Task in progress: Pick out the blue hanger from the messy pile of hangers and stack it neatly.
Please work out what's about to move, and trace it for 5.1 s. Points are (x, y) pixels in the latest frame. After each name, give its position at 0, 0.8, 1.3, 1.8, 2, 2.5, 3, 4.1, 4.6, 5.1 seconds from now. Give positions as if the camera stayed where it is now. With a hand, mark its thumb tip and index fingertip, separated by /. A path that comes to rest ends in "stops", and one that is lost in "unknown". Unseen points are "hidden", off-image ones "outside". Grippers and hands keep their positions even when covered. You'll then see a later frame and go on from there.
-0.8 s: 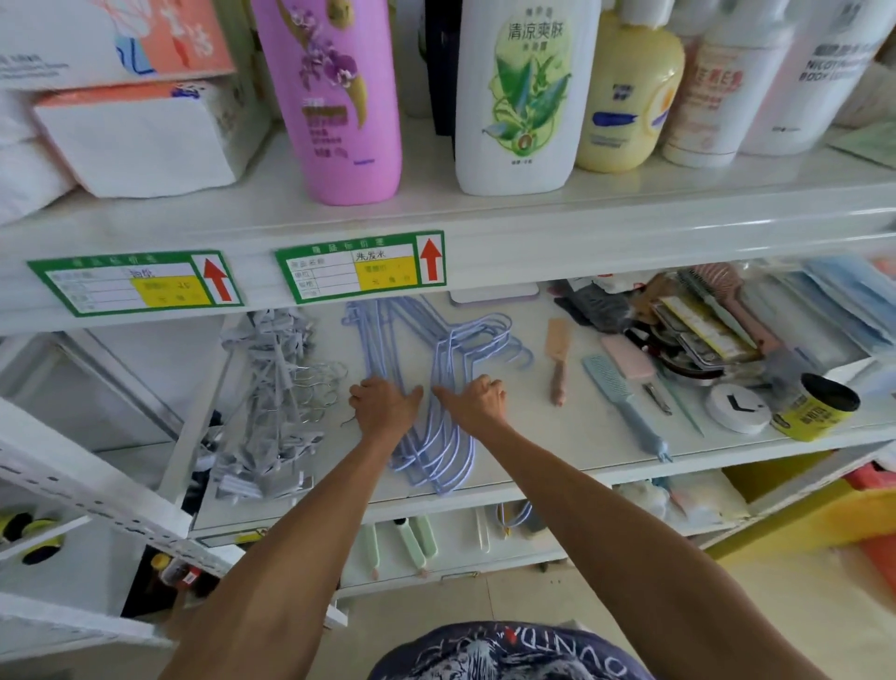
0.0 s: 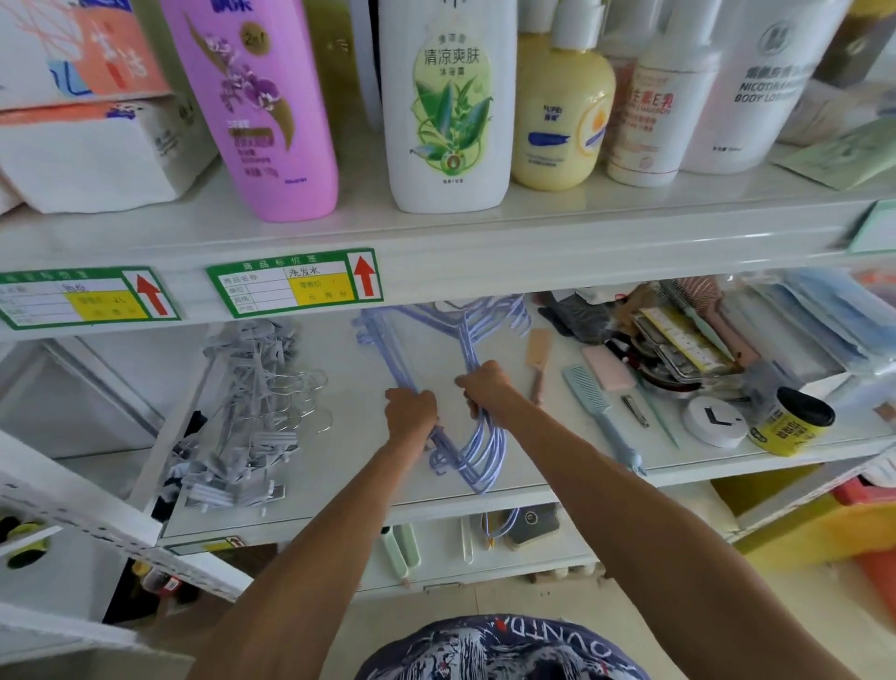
bunch of blue hangers: (445, 376) (508, 371) (511, 373) (508, 374) (504, 376) (506, 383) (509, 385) (497, 381) (477, 400) (465, 405)
left hand: (423, 397)/(414, 399) (448, 371)/(435, 327) (476, 355)/(459, 351) (445, 366)/(442, 361) (410, 374)/(411, 369) (407, 391)/(411, 381) (403, 400)/(408, 379) (457, 390)/(437, 427) (460, 436)/(447, 431) (316, 362)/(272, 354)
right hand: (464, 386)/(467, 392) (570, 382)/(583, 379) (552, 362)/(560, 356) (532, 352)/(541, 354) (572, 376)/(573, 365) (592, 387)/(593, 384) (613, 402)/(613, 398) (551, 431)/(549, 437) (498, 464)/(499, 471) (490, 447)/(510, 464)

